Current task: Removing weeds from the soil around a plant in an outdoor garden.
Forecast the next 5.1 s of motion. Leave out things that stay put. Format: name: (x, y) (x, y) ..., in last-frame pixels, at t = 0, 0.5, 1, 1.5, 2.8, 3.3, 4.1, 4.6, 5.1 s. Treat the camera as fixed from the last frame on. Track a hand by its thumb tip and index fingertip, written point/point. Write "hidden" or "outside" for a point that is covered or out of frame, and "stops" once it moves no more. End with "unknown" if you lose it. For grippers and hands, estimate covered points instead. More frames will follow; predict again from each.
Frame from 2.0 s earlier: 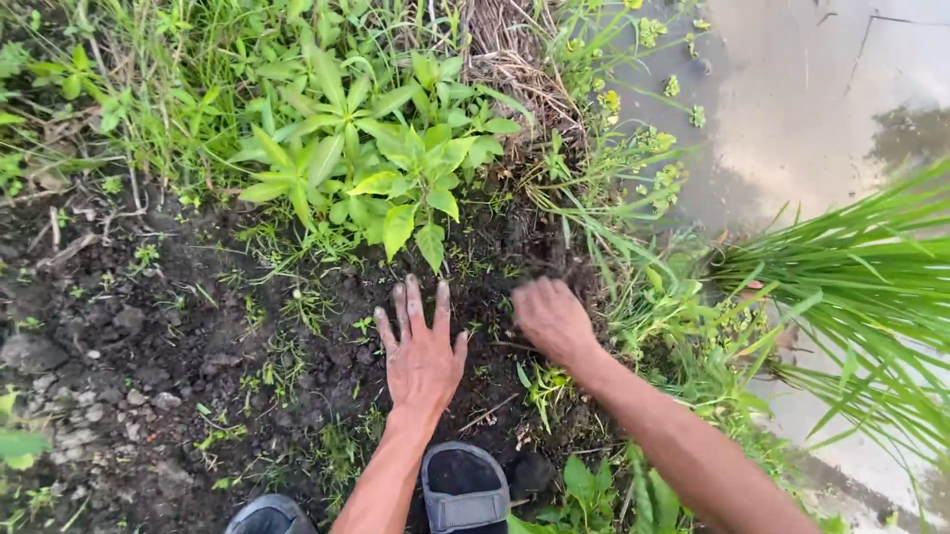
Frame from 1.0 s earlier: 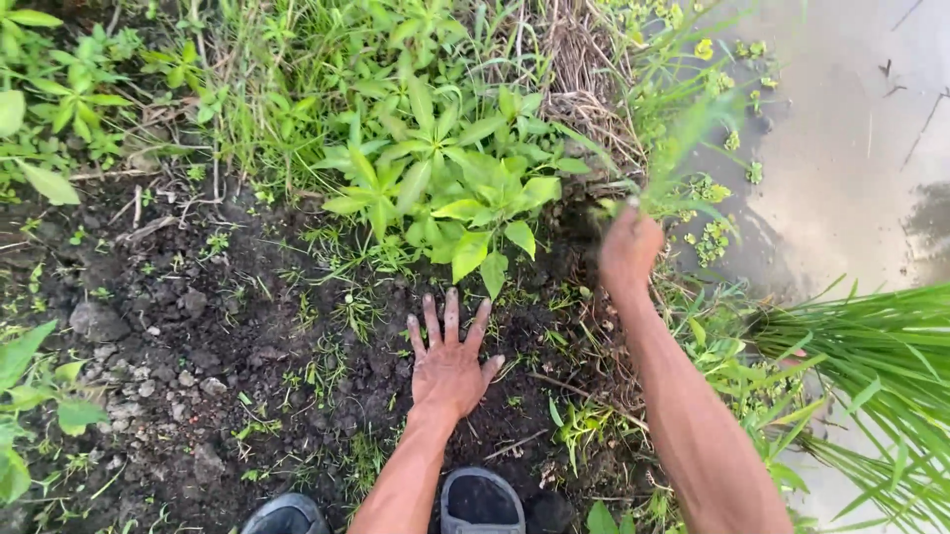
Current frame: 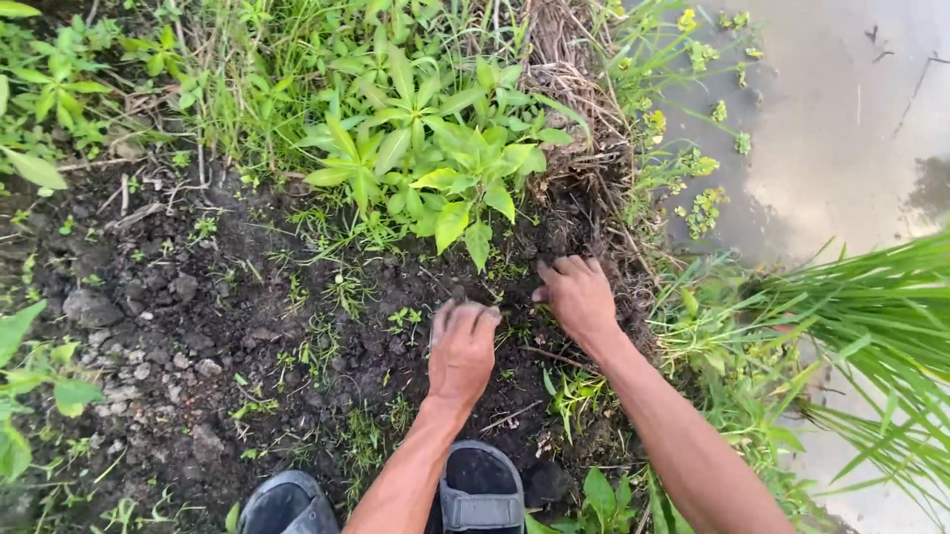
bunch of tall narrow-leaved weeds: (386, 136) (386, 136) (386, 136) (386, 136) (378, 149) (339, 176) (246, 223) (296, 192) (359, 146)
bunch of broad-leaved weeds: (497, 101) (497, 101) (497, 101) (497, 101) (490, 112) (516, 125) (507, 125) (477, 123) (463, 148)
left hand: (491, 325)/(491, 314) (456, 254)/(446, 241) (442, 293)/(451, 279) (423, 293)/(407, 281) (411, 246)/(395, 211) (384, 237)/(384, 228) (355, 230)/(354, 240) (376, 243)/(370, 240) (379, 231)/(374, 204)
right hand: (535, 296)/(537, 268) (502, 267)/(492, 262) (529, 244)/(519, 235) (511, 202)/(510, 202) (497, 215)/(489, 201) (510, 214)/(511, 195) (518, 189)/(506, 176) (506, 193)/(496, 182) (507, 210)/(500, 198)

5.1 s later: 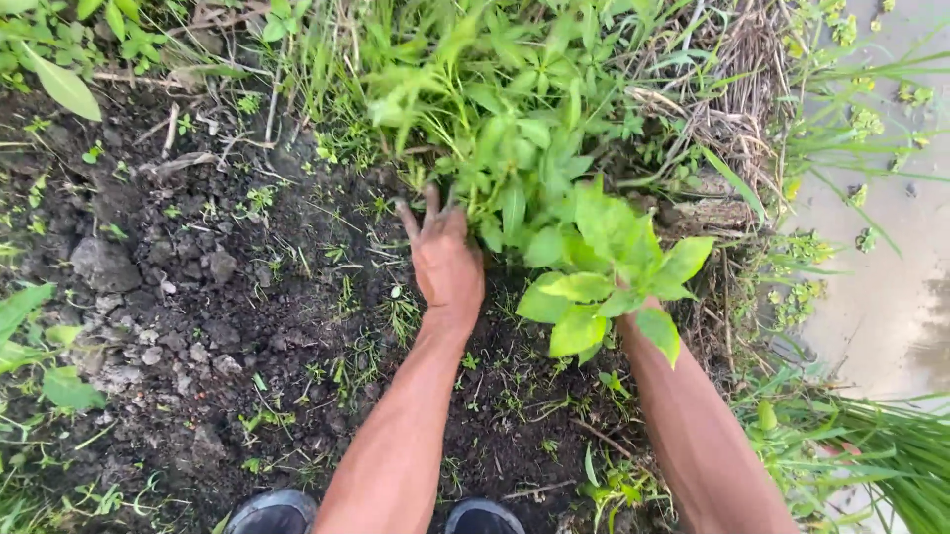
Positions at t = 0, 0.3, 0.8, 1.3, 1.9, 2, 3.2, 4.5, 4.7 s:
bunch of tall narrow-leaved weeds: (475, 133) (388, 139) (487, 119) (489, 111) (396, 101) (417, 128) (782, 462) stops
bunch of broad-leaved weeds: (594, 171) (648, 166) (608, 136) (621, 119) (790, 198) (894, 234) hidden hidden hidden
left hand: (462, 235)/(466, 204) (426, 229)/(431, 210) (494, 206)/(496, 185) (500, 212)/(477, 167) (476, 185)/(473, 178) (544, 207)/(536, 189) (565, 461)/(551, 433) (505, 353)/(493, 344) (542, 389)/(532, 354)
right hand: (601, 243)/(595, 224) (595, 249)/(591, 230) (590, 260)/(591, 241) (588, 217)/(595, 200) (678, 234)/(695, 214) (765, 261)/(788, 234) outside/(639, 513) (628, 334)/(625, 328) (623, 379)/(624, 366)

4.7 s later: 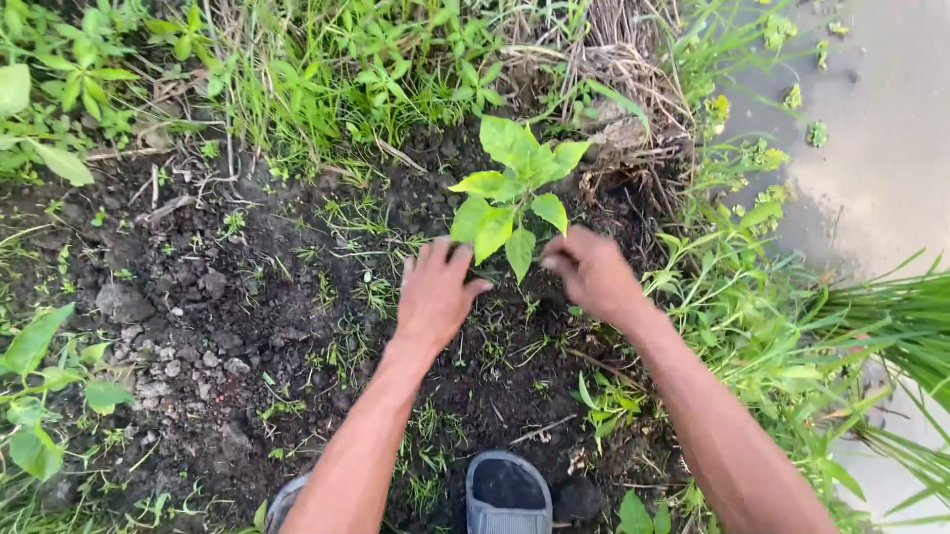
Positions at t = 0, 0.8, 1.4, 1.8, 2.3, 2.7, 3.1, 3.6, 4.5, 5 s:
small wad of grass sprouts: hidden hidden hidden (363, 255) (387, 280) (366, 275) (343, 186) (346, 279) (399, 304) (517, 305)
left hand: (481, 273)/(464, 245) (372, 229)/(374, 230) (379, 246)/(388, 235) (363, 250)/(332, 236) (398, 304)/(371, 271) (343, 296)/(355, 283) (331, 209)/(325, 196) (335, 288)/(322, 280) (377, 314)/(385, 305) (503, 315)/(503, 303)
right hand: (553, 252)/(553, 242) (551, 244)/(543, 238) (501, 286)/(491, 282) (499, 261)/(491, 252) (427, 258)/(415, 244) (408, 238)/(384, 234) (379, 201)/(370, 199) (395, 272)/(383, 272) (474, 307)/(451, 286) (566, 300)/(550, 286)

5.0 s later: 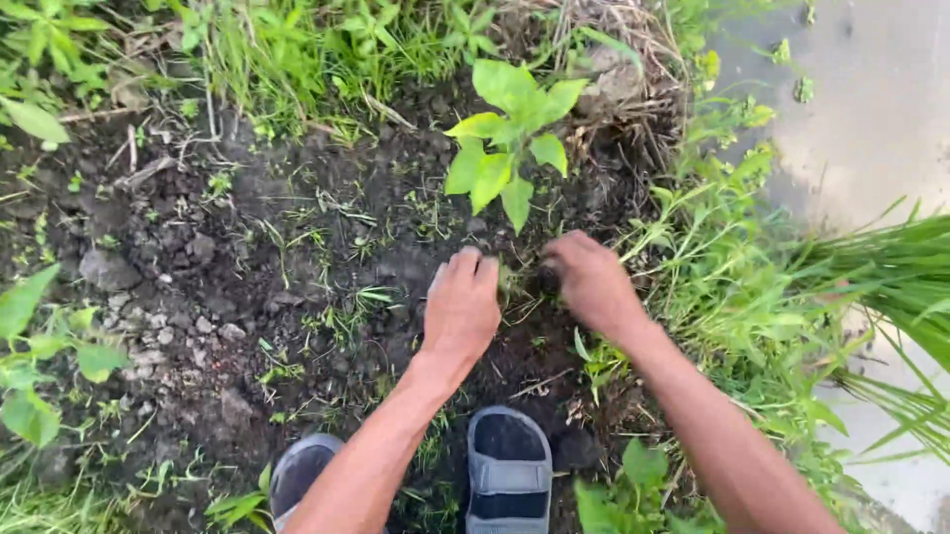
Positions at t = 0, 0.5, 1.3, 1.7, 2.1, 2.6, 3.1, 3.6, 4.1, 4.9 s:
left hand: (491, 290)/(491, 277) (524, 351)/(526, 338) (437, 221)/(432, 216) (467, 231)/(464, 218) (496, 289)/(485, 277) (444, 243)/(447, 247) (456, 266)/(447, 240) (399, 243)/(401, 242) (442, 282)/(427, 265) (421, 250)/(402, 237)
right hand: (554, 273)/(538, 260) (576, 337)/(561, 325) (553, 216)/(554, 215) (533, 233)/(527, 224) (510, 273)/(507, 251) (513, 258)/(517, 256) (533, 223)/(526, 220) (464, 255)/(461, 243) (541, 251)/(538, 237) (532, 143)/(563, 99)

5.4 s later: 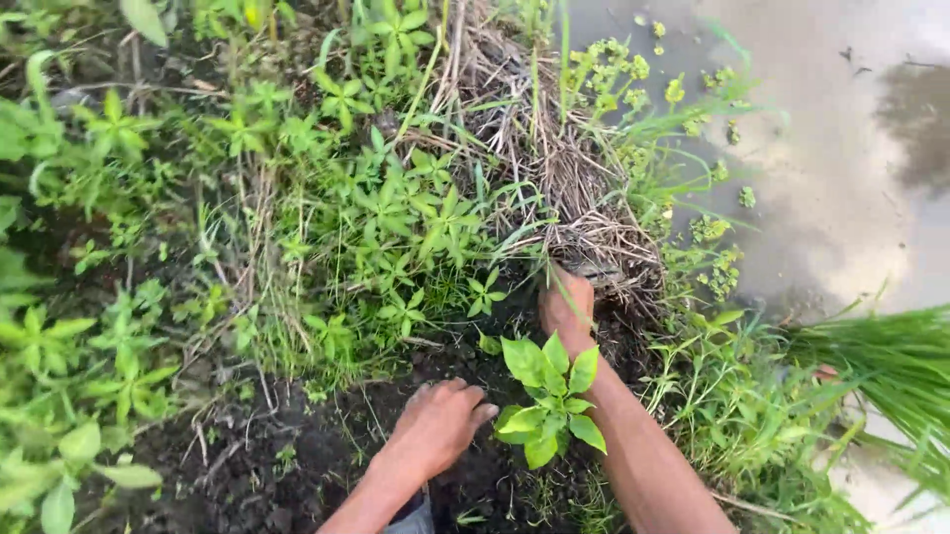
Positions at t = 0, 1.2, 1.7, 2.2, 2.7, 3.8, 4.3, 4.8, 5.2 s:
clump of dry straw and mud: (601, 255) (588, 237) (695, 302) (650, 295) (616, 286) stops
bunch of leafy weeds and grass: (408, 252) (408, 252) (408, 252) (408, 252) (408, 252) (389, 327) (392, 362) (387, 372) (347, 379)
left hand: (492, 410)/(473, 408) (536, 378)/(528, 357) (675, 329)/(681, 282) (660, 325)/(675, 307) (396, 421)/(380, 419) (318, 395)/(276, 340) (303, 410)/(265, 364) (303, 410)/(269, 356) (308, 378)/(311, 379)
right hand: (548, 282)/(545, 276) (620, 237)/(619, 221) (736, 326)/(740, 316) (685, 282)/(695, 265) (466, 288)/(456, 265) (389, 383)/(401, 346) (397, 383)/(388, 358) (389, 376)/(377, 365) (356, 379)/(348, 367)

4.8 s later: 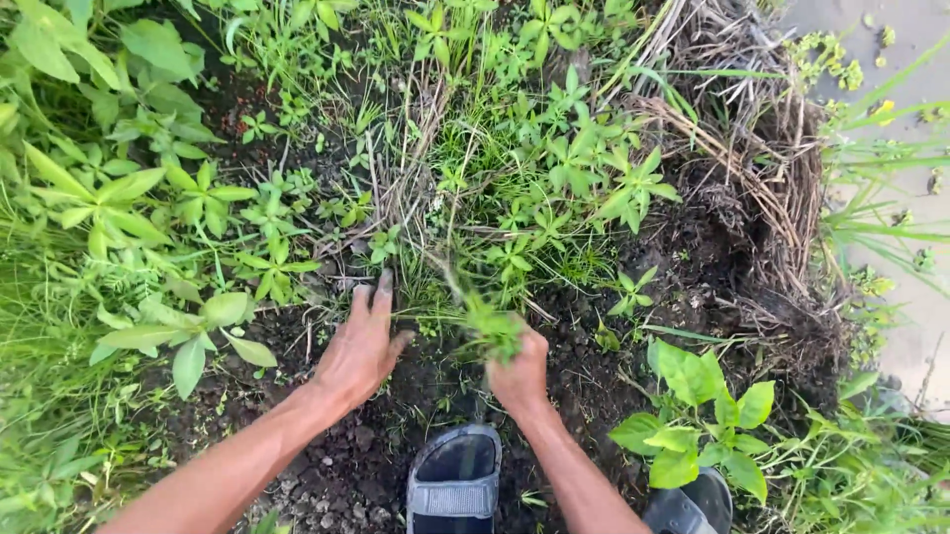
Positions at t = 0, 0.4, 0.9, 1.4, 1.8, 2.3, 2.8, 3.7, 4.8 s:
bunch of leafy weeds and grass: (490, 326) (444, 317) (507, 274) (548, 330) (470, 233) (575, 335) (533, 295) (542, 241) outside
bunch of dry stalks: (413, 171) (413, 171) (413, 171) (410, 260) (407, 216) (456, 243) (459, 219) (504, 198) hidden
left hand: (399, 335)/(383, 269) (409, 303)/(409, 304) (419, 305)/(403, 285) (409, 331)/(404, 326) (443, 286)/(428, 243) (446, 307)/(452, 302) (462, 276)/(469, 252) (495, 259)/(504, 242) outside
right hand: (486, 330)/(478, 315) (450, 320)/(445, 305) (519, 294)/(518, 266) (550, 318)/(550, 305) (480, 292)/(481, 243) (554, 353)/(568, 338) (559, 327)/(555, 326) (528, 281)/(547, 256) outside

